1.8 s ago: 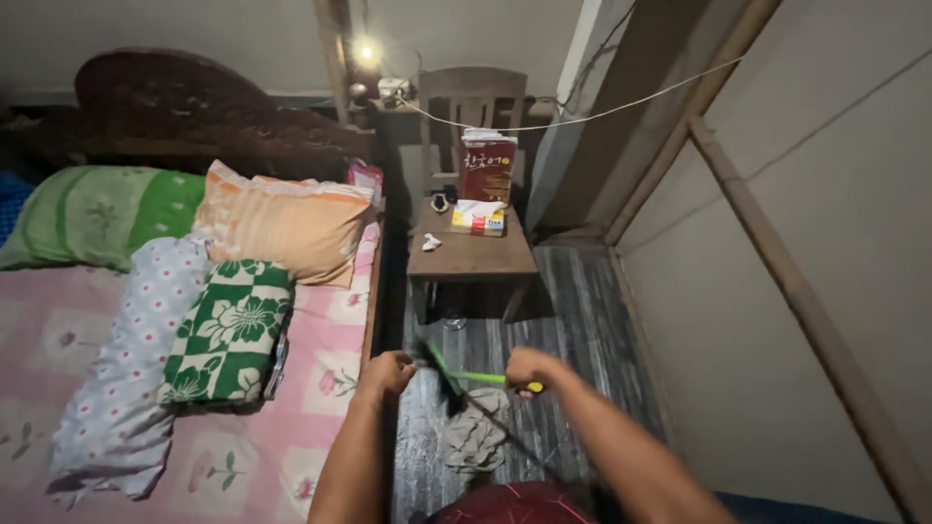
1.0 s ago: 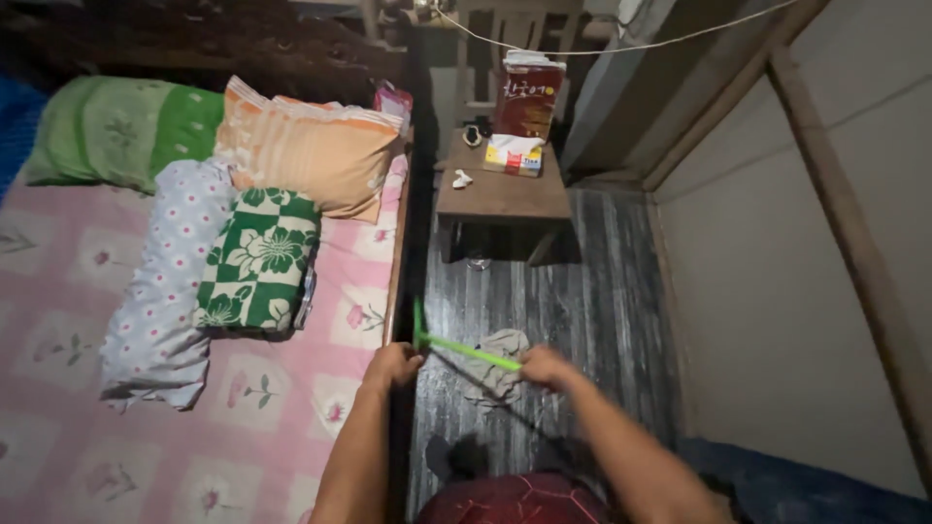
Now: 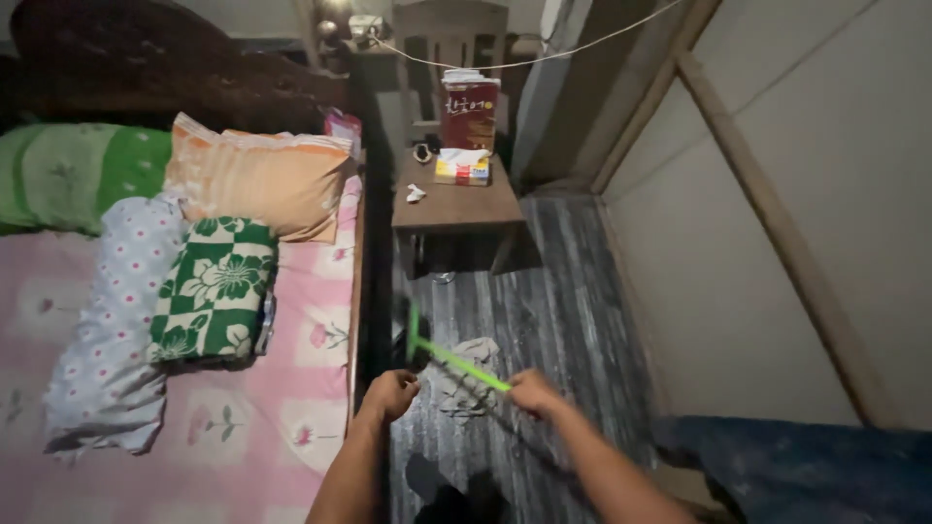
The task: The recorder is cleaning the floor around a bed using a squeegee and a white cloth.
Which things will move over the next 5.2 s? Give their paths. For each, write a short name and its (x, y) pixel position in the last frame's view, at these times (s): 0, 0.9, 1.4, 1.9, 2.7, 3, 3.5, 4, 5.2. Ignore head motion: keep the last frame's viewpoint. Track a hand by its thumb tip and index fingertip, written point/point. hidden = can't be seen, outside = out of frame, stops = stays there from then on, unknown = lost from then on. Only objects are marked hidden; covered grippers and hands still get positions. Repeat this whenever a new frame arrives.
green broom with black bristles: (451, 360) (467, 343) (418, 387) (466, 332) (473, 328) (535, 322) (539, 292) (504, 241) (549, 116)
left hand: (419, 383)/(416, 379) (431, 390)/(426, 385) (394, 413)/(390, 406) (374, 422)/(372, 416) (400, 393)/(397, 388) (433, 374)/(428, 367) (506, 314)/(503, 307) (503, 219)/(498, 214) (564, 86)/(540, 82)
right hand: (507, 396)/(505, 396) (515, 395)/(515, 390) (460, 422)/(460, 417) (489, 391)/(494, 387) (529, 377)/(528, 369) (596, 354)/(593, 358) (586, 287)/(593, 280) (546, 194)/(549, 187) (544, 82)/(539, 71)

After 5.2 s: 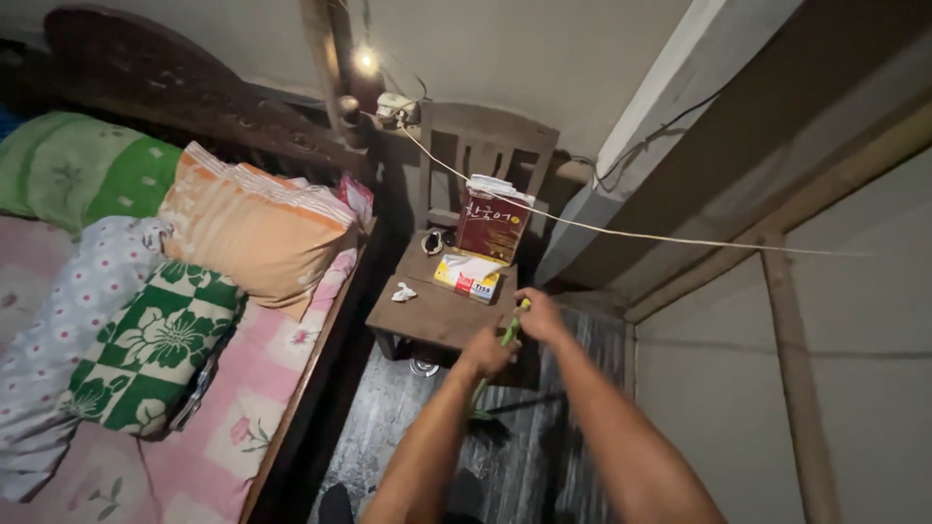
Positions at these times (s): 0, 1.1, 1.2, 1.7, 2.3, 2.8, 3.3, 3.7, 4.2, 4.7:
green broom with black bristles: (499, 354) (485, 353) (488, 349) (482, 346) (490, 358) stops
left hand: (518, 345)/(504, 315) (483, 310)/(469, 288) (481, 309)/(466, 288) (476, 304)/(464, 282) (470, 303)/(456, 282) (461, 307)/(446, 284) (444, 312)/(430, 286) (437, 303)/(423, 281) (431, 305)/(417, 281) (378, 370)/(368, 346)
right hand: (515, 309)/(517, 294) (505, 294)/(501, 261) (509, 292)/(507, 253) (492, 287)/(491, 250) (497, 289)/(511, 242) (495, 275)/(514, 230) (488, 288)/(495, 243) (489, 288)/(492, 242) (493, 295)/(499, 250) (457, 340)/(462, 298)

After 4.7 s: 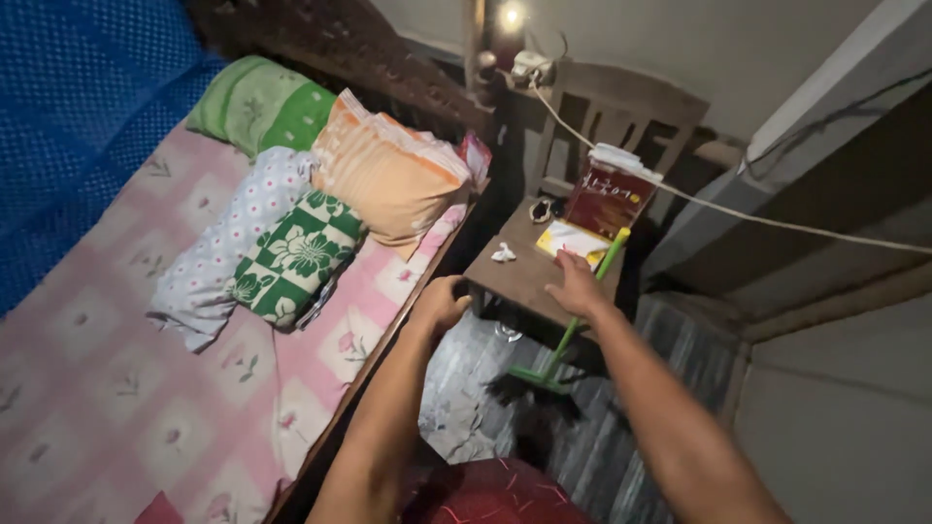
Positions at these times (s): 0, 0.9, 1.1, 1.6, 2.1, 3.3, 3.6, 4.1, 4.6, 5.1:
small crumpled white tissue: (504, 253) (504, 253) (504, 253) (504, 253) (495, 254) (415, 286) (426, 272) (424, 282) (402, 318) (383, 343)
left hand: (470, 300)/(464, 277) (372, 318)/(377, 301) (372, 321)/(375, 302) (406, 325)/(402, 304) (417, 331)/(414, 298) (416, 335)/(414, 303) (414, 331)/(409, 305) (413, 336)/(411, 308) (389, 363)/(386, 336) (372, 401)/(370, 371)
right hand: (547, 290)/(560, 251) (448, 336)/(471, 306) (448, 331)/(471, 303) (489, 291)/(498, 273) (514, 277)/(514, 265) (421, 311)/(420, 310) (434, 291)/(433, 288) (430, 300)/(428, 297) (409, 330)/(408, 328) (388, 350)/(390, 351)

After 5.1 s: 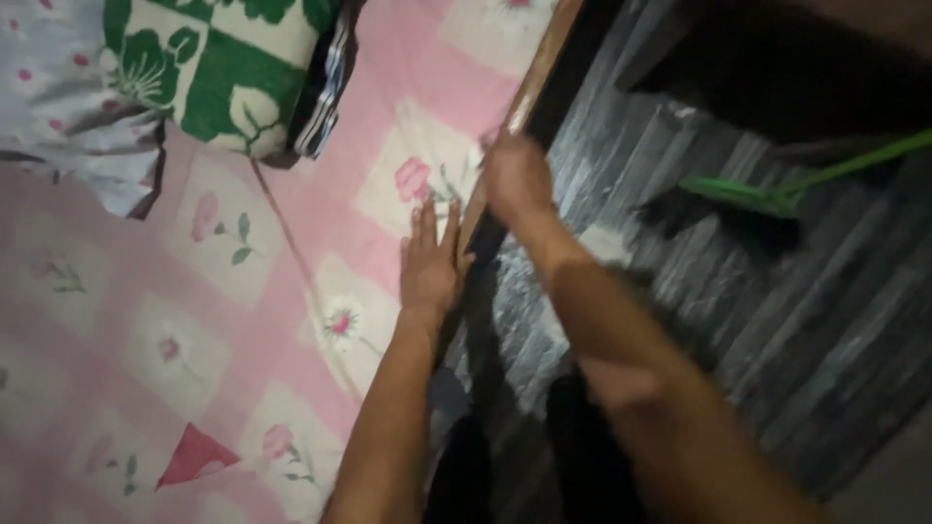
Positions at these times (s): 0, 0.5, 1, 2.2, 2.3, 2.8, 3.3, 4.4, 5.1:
small crumpled white tissue: (486, 147) (462, 215) (438, 253) (411, 285) (404, 312) (419, 340) (366, 293) stops
left hand: (474, 256)/(455, 200) (458, 311)/(449, 249) (438, 334)/(428, 266) (418, 377)/(389, 322) (416, 386)/(388, 329) (393, 442)/(371, 376) (387, 467)/(360, 391) (322, 491)/(313, 489) outside
right hand: (486, 151)/(489, 152) (469, 219)/(470, 214) (446, 249)/(450, 248) (419, 296)/(419, 290) (417, 306)/(420, 303) (424, 341)/(421, 332) (416, 333)/(425, 323) (333, 498)/(347, 495) (327, 515)/(339, 517)

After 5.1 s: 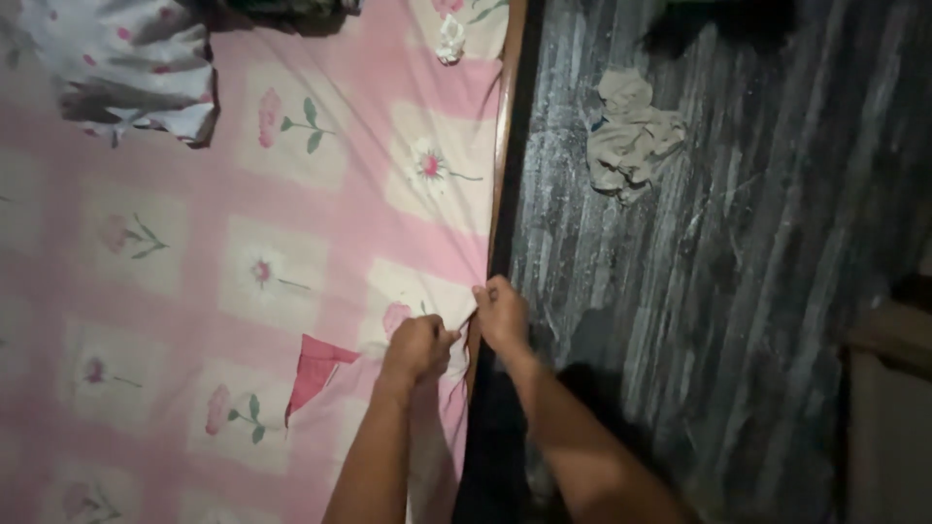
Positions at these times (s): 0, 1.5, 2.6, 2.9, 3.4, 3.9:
left hand: (459, 333)/(443, 341) (459, 397)/(444, 401) (461, 353)/(454, 351) (465, 355)/(453, 354) (425, 409)/(399, 382) outside
right hand: (477, 286)/(486, 293) (476, 347)/(480, 351) (477, 349)/(485, 349) (481, 343)/(489, 340) (495, 342)/(508, 323) outside

